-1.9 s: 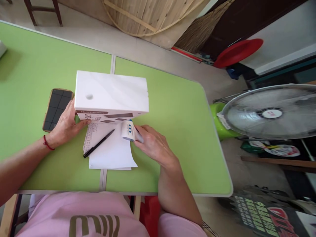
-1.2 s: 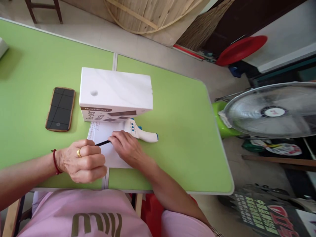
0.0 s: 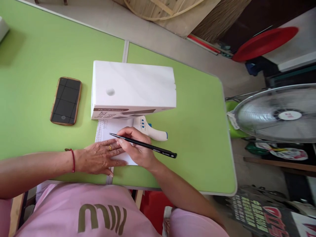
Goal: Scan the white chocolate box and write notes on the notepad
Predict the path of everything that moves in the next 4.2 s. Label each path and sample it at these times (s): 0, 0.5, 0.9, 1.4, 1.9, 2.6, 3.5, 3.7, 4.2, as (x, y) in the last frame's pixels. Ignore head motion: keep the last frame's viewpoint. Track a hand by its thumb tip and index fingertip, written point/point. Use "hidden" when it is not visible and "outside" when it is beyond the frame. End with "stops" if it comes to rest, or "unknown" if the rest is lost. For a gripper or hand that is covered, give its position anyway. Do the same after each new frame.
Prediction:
black pen: (144, 145) (134, 137) (130, 140) (128, 140) (128, 140) (128, 140) stops
left hand: (113, 175)/(126, 163) (114, 156)/(110, 157) (104, 158)/(101, 145) (100, 151)/(101, 147) (100, 151)/(103, 145) (99, 150)/(102, 146) (100, 150)/(102, 145) stops
right hand: (118, 139)/(118, 137) (113, 131)/(115, 134) (110, 133)/(113, 137) (110, 132)/(112, 137) (110, 132)/(113, 137) (111, 132)/(113, 137) stops

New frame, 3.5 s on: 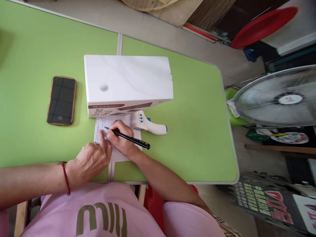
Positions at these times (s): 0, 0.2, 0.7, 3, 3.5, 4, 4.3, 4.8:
white chocolate box: (128, 85) (128, 85) (128, 85) (120, 85) (123, 94) (122, 92) (120, 90) (118, 89)
white and blue handheld scanner: (148, 124) (148, 124) (148, 124) (144, 120) (149, 123) (158, 129) (124, 137) (125, 135)
black pen: (128, 138) (128, 138) (130, 137) (116, 150) stops
white paper notepad: (117, 138) (117, 138) (117, 138) (110, 148) stops
left hand: (99, 149)/(102, 144) (99, 149)/(102, 143) (98, 149)/(102, 142) (103, 113)/(92, 95) (106, 125)/(97, 102) (105, 120)/(99, 104) (103, 116)/(98, 102) (102, 115)/(99, 103)
right hand: (109, 130)/(113, 134) (110, 130)/(113, 135) (112, 129)/(115, 134) (147, 129)/(147, 124) unknown

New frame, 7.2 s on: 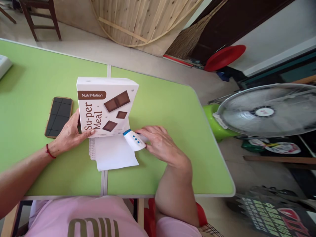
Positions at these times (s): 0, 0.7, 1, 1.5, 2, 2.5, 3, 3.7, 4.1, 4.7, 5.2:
white chocolate box: (106, 107) (110, 109) (112, 102) (109, 100) (112, 102) (115, 102) stops
white and blue handheld scanner: (136, 140) (141, 134) stops
black pen: (88, 155) (88, 155) (88, 155) (88, 155) (92, 154) (131, 155) (129, 153) (119, 150) stops
left hand: (96, 130)/(92, 112) (97, 132)/(90, 114) (95, 128)/(88, 113) (94, 126)/(87, 112) (95, 124)/(87, 107) (107, 166)/(108, 153) (106, 181)/(117, 176) (102, 191)/(118, 176) stops
right hand: (149, 141)/(133, 134) (118, 155)/(110, 154) (102, 167)/(98, 145) (99, 149)/(93, 140) (102, 150)/(99, 152) (113, 146)/(108, 142) (109, 148)/(105, 145) (103, 146)/(104, 148) stops

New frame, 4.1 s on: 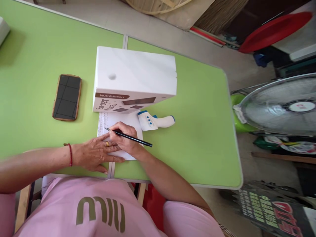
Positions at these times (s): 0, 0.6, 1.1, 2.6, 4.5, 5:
white chocolate box: (134, 80) (134, 80) (134, 80) (134, 80) (128, 81) (127, 82)
white and blue handheld scanner: (155, 121) (155, 121) (155, 121) (155, 121) (146, 120) (154, 119)
black pen: (129, 137) (131, 137) (130, 137) (134, 137) (102, 130) (106, 115)
left hand: (107, 173)/(124, 160) (107, 172)/(125, 160) (107, 173)/(124, 160) (108, 173)/(124, 160) (107, 113)/(94, 78) (96, 114)/(88, 112)
right hand: (111, 131)/(111, 133) (112, 131)/(112, 133) (112, 132)/(113, 134) (114, 130)/(116, 134) (151, 121)/(143, 111) (133, 143)/(134, 140)

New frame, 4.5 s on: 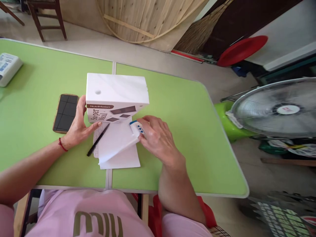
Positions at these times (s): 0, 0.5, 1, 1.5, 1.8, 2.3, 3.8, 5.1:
white chocolate box: (117, 97) (116, 98) (116, 98) (116, 98) (116, 98) (116, 98) (120, 105) (118, 101)
white and blue handheld scanner: (139, 129) (146, 128) (146, 128) (146, 128) (146, 128) (146, 128) (149, 123) (121, 137)
black pen: (98, 140) (101, 126) (107, 129) (115, 145) (120, 142) (117, 148) (107, 147) (107, 147)
white paper notepad: (117, 145) (115, 145) (116, 145) (117, 144) (117, 145) (106, 150) stops
left hand: (102, 124)/(90, 96) (93, 126)/(85, 124) (95, 140)/(103, 139) (108, 160)/(122, 141) (108, 166)/(121, 158) (100, 125)/(84, 100) (101, 119)/(102, 103) (101, 123)/(99, 102)
right hand: (144, 131)/(135, 122) (130, 152)/(130, 149) (123, 154)/(125, 149) (118, 156)/(121, 155) (125, 144)/(127, 149) (127, 157)/(123, 145) (149, 133)/(148, 123) (114, 145)/(118, 145)

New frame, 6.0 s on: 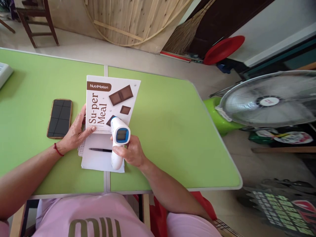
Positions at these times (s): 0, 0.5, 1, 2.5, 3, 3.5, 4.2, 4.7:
white and blue handheld scanner: (119, 140) (119, 140) (122, 148) (132, 129) stops
black pen: (102, 150) (102, 150) (102, 150) (118, 141) (115, 157) (115, 149) (114, 143) (112, 142)
white paper notepad: (101, 153) (101, 153) (101, 153) (106, 145) (107, 146) stops
left hand: (95, 128)/(90, 103) (96, 129)/(90, 103) (97, 129)/(91, 105) (95, 141)/(85, 112) (99, 145)/(86, 114) (98, 149)/(90, 144) (107, 186)/(119, 163) (107, 186)/(119, 164)
right hand: (113, 147)/(117, 147) (112, 149)/(118, 148) (134, 149)/(123, 143) (124, 149)/(113, 139) (115, 158)/(102, 149) unknown

